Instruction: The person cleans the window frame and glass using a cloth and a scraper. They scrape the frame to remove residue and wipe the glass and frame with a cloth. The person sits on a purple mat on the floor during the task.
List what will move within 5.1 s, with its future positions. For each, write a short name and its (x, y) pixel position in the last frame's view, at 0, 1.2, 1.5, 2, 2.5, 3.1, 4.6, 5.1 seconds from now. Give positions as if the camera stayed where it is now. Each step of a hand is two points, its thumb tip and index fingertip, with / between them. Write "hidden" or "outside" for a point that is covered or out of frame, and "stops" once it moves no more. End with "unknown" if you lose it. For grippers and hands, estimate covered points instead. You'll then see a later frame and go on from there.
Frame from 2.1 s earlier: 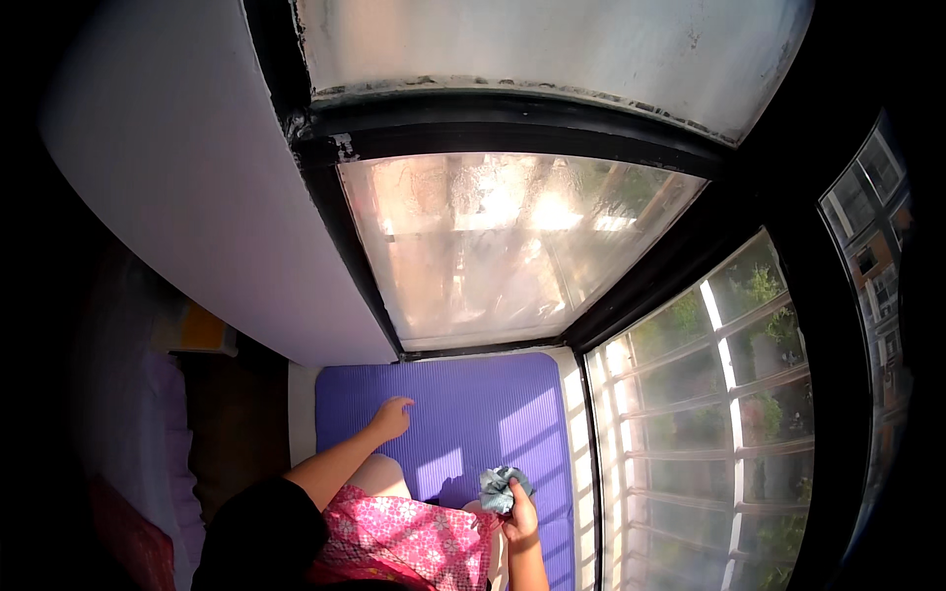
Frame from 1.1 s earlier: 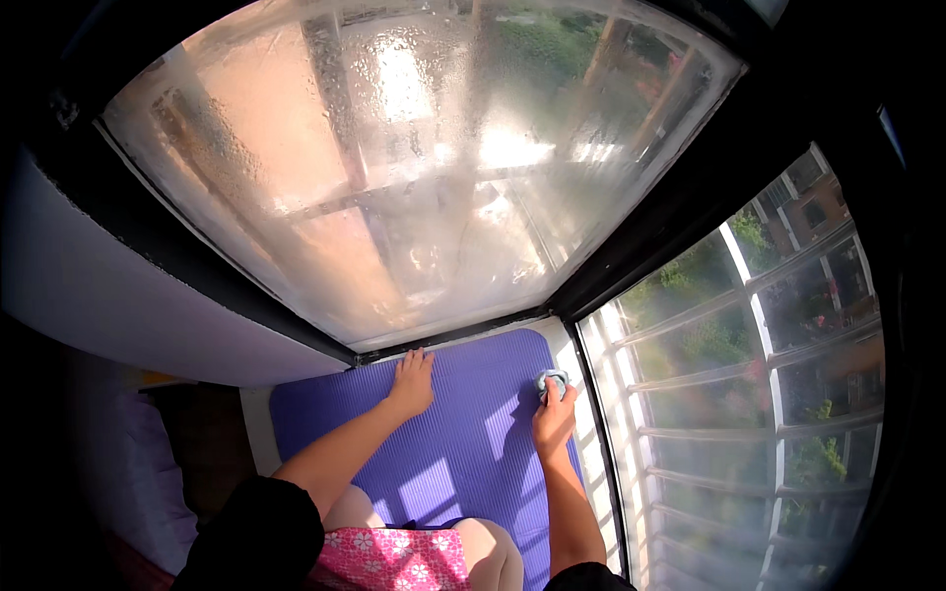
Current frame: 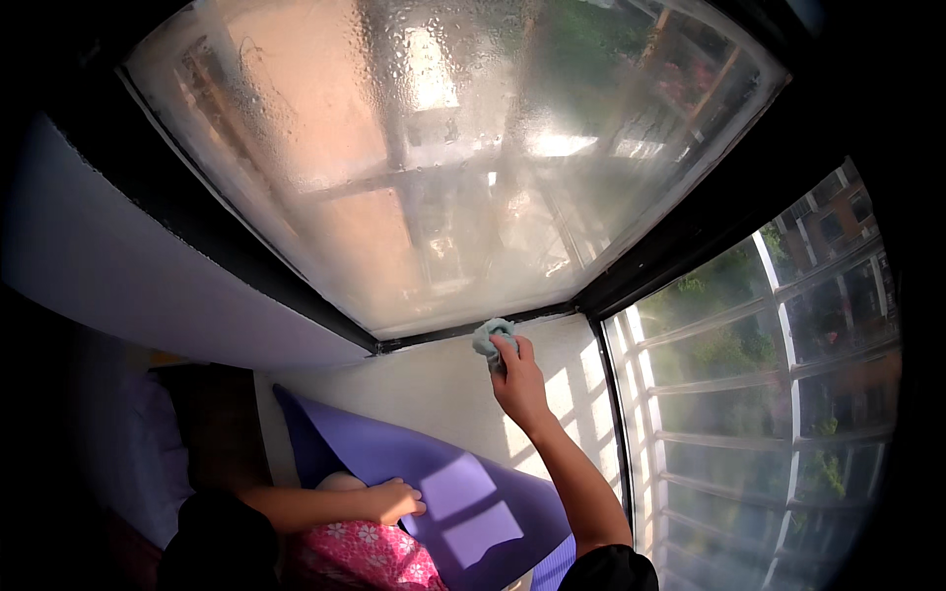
blue-gray cloth: (494, 338) (531, 324) (528, 324) (560, 313) (552, 316) (565, 313) (564, 339) (582, 312)
purple mat: (466, 510) (450, 506) (454, 507) (462, 514) (463, 515) (456, 501) (455, 522) (443, 515)
left hand: (405, 517)/(417, 512) (438, 501)/(417, 503) (434, 503)/(414, 504) (433, 503)/(413, 504) (427, 496)/(410, 496) (346, 409)/(343, 409) stops
right hand: (499, 366)/(497, 341) (514, 338)/(515, 326) (523, 341)/(521, 323) (549, 318)/(553, 314) (543, 326)/(546, 319) (548, 324)/(551, 318) (551, 352)/(560, 337) (572, 322)/(597, 312)

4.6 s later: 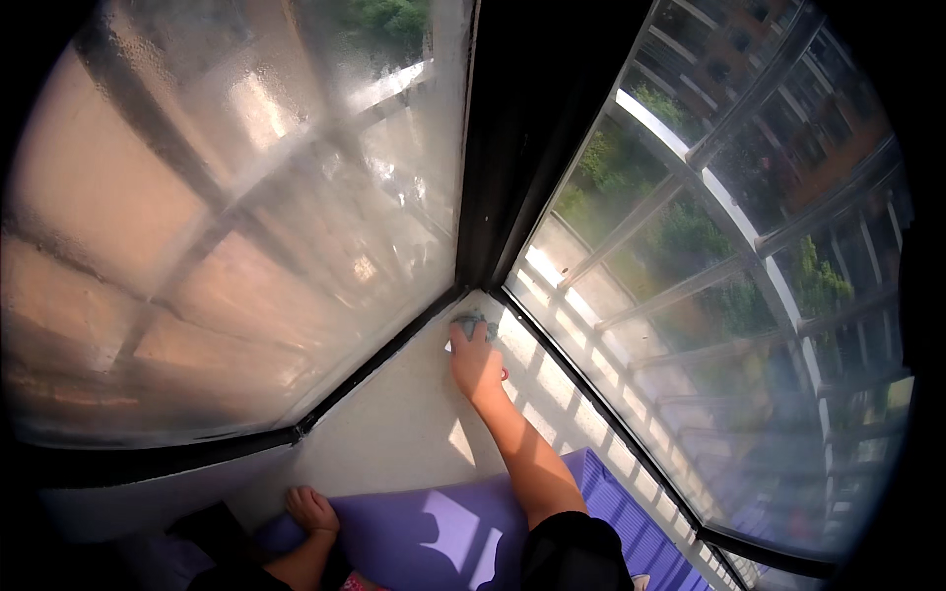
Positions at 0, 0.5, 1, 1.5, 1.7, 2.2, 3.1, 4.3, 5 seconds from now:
blue-gray cloth: (473, 325) (475, 289) (472, 308) (514, 312) (502, 303) (539, 350) (641, 465) (650, 495) (647, 480)
purple mat: (480, 539) (467, 537) (473, 538) (487, 534) (486, 533) (508, 549) (566, 540) (555, 538) (546, 537)
left hand: (316, 493)/(312, 495) (316, 494)/(312, 497) (314, 492)/(310, 494) (314, 488)/(311, 494) (314, 490)/(310, 496) (311, 490)/(310, 496) (371, 497)/(375, 471) (381, 446)/(380, 428) (348, 492)/(369, 493)
right hand: (466, 345)/(467, 325) (469, 304)/(491, 281) (460, 331)/(470, 310) (501, 331)/(513, 307) (491, 325)/(501, 309) (531, 370)/(538, 358) (633, 472)/(640, 462) (642, 505)/(654, 496) (633, 483)/(645, 470)

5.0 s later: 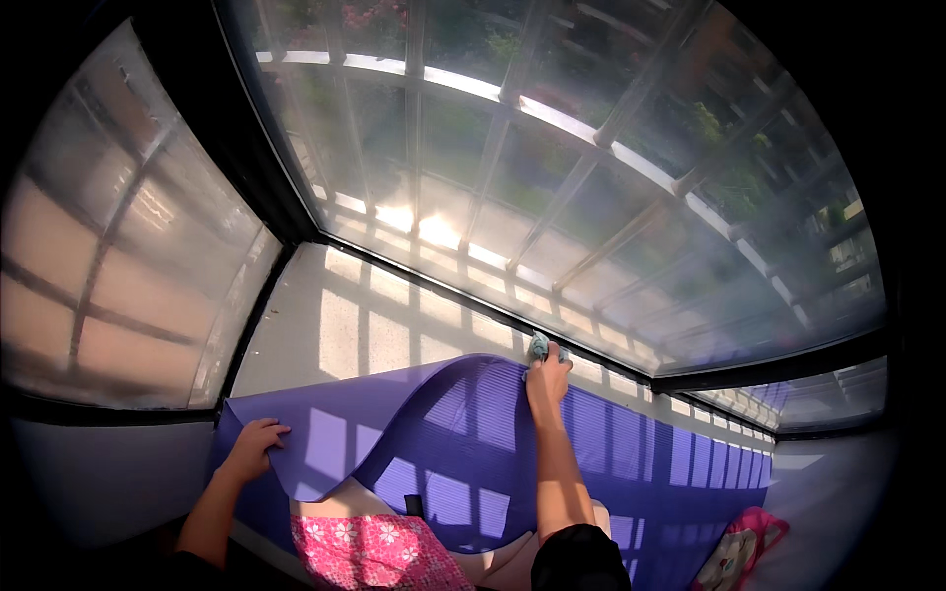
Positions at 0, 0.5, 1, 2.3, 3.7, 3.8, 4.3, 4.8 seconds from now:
blue-gray cloth: (544, 349) (515, 335) (570, 369) (580, 358) (684, 399) (674, 413) (584, 438) (517, 464)
purple mat: (495, 451) (510, 460) (538, 466) (544, 465) (580, 467) (581, 466) (616, 551) (616, 551)
left hand: (264, 447)/(279, 441) (357, 451)/(304, 404) (365, 454)/(307, 397) (355, 454)/(299, 396) (364, 450)/(309, 400) (365, 447)/(314, 401) (519, 492)/(518, 476) (478, 436)/(485, 438)
right hand: (529, 356)/(537, 340) (517, 349)/(517, 338) (572, 380)/(571, 370) (576, 370)/(577, 356) (687, 407)/(696, 392) (683, 415)/(687, 401) (598, 439)/(586, 429) (544, 462)/(532, 447)

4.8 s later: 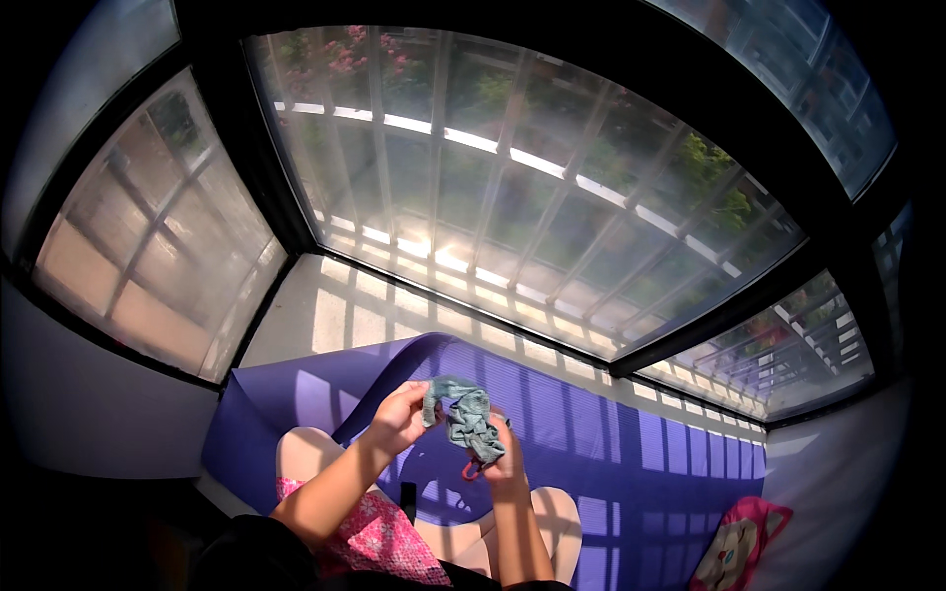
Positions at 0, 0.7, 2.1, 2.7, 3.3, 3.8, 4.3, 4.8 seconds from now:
blue-gray cloth: (466, 415) (478, 429) (498, 376) (585, 372) (643, 397) (617, 380) (627, 385) (675, 398)
left hand: (427, 382)/(434, 385) (444, 428)/(444, 426) (292, 492)/(296, 515) (289, 496)/(304, 503) (394, 461)/(393, 446) (567, 477)/(571, 464) (573, 488)/(576, 471) (608, 470)/(602, 437)
right hand: (489, 412)/(479, 401) (479, 429)/(483, 411) (494, 374)/(496, 364) (583, 388)/(590, 367) (640, 409)/(638, 399) (616, 388)/(615, 378) (626, 391)/(622, 382) (674, 404)/(674, 392)

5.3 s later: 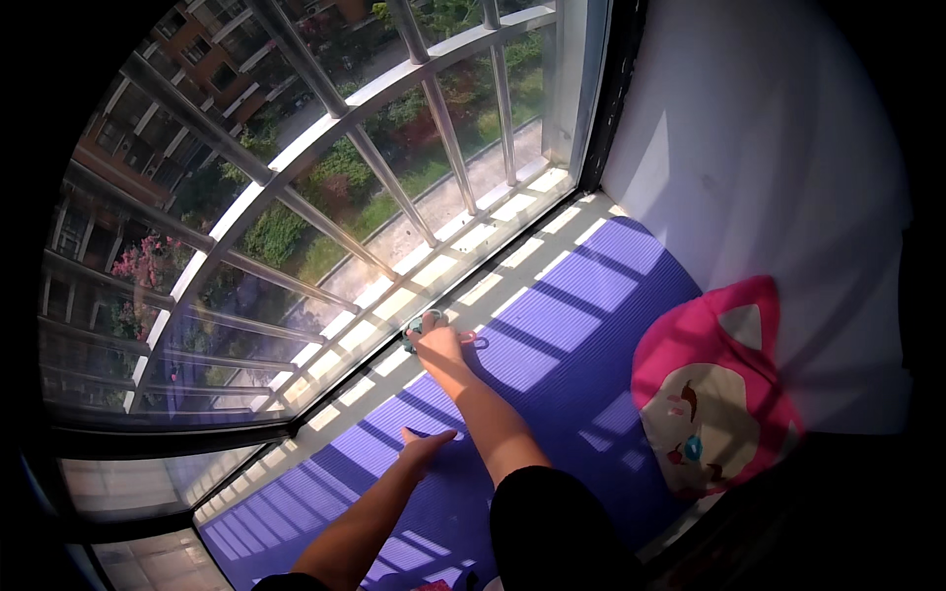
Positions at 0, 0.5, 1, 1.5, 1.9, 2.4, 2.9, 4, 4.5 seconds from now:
blue-gray cloth: (424, 328) (514, 254) (568, 209) (582, 196) (570, 201) (572, 199) (565, 212) (572, 181) (569, 205)
left hand: (451, 431)/(405, 434) (474, 387)/(456, 405) (464, 384)/(446, 423) (464, 385)/(444, 428) (466, 386)/(446, 428) (461, 387)/(445, 429) (463, 385)/(442, 427) (467, 405)/(433, 433) (464, 390)/(443, 426)
right hand: (416, 343)/(416, 337) (503, 261)/(507, 262) (566, 213)/(569, 203) (575, 205)/(579, 189) (568, 208)/(570, 208) (564, 209)/(570, 202) (562, 214)/(563, 214) (572, 176)/(568, 177) (562, 208)/(557, 215)

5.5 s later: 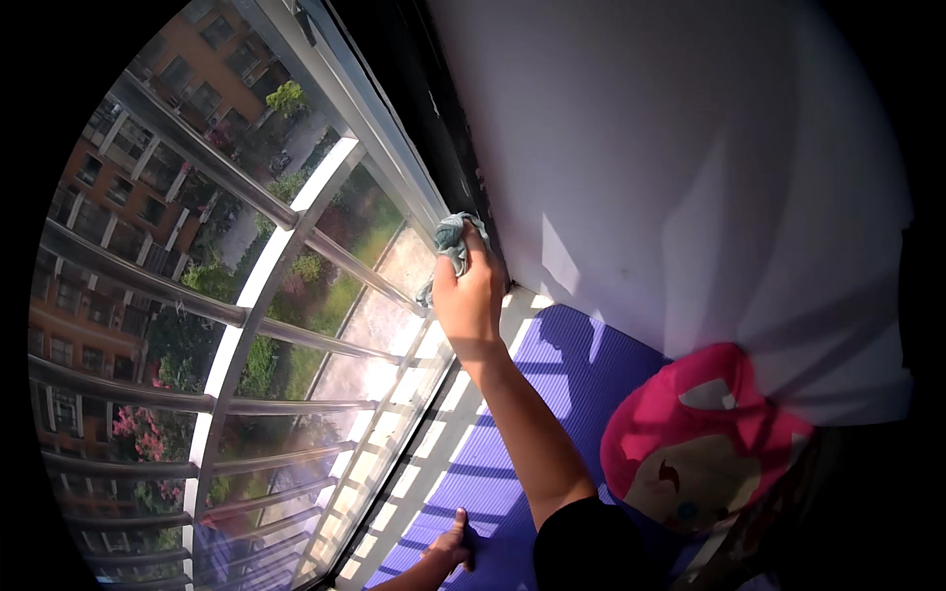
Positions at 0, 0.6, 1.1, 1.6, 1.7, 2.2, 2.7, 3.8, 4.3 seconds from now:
blue-gray cloth: (454, 244) (351, 72) (333, 40) (290, 4) outside (270, 13) (169, 95) (383, 436) (515, 300)
left hand: (468, 512)/(444, 543) (478, 519)/(460, 528) (482, 526)/(458, 516) (478, 514)/(458, 526) (477, 513)/(457, 527) (471, 510)/(457, 531) (479, 514)/(461, 530) (490, 537)/(462, 506) (470, 509)/(447, 538)
right hand: (445, 249)/(459, 219) (354, 118)/(372, 59) (340, 58)/(349, 16) outside (299, 7)/outside (299, 20)/outside (182, 126)/(202, 41) (383, 446)/(370, 402) (511, 312)/(522, 289)

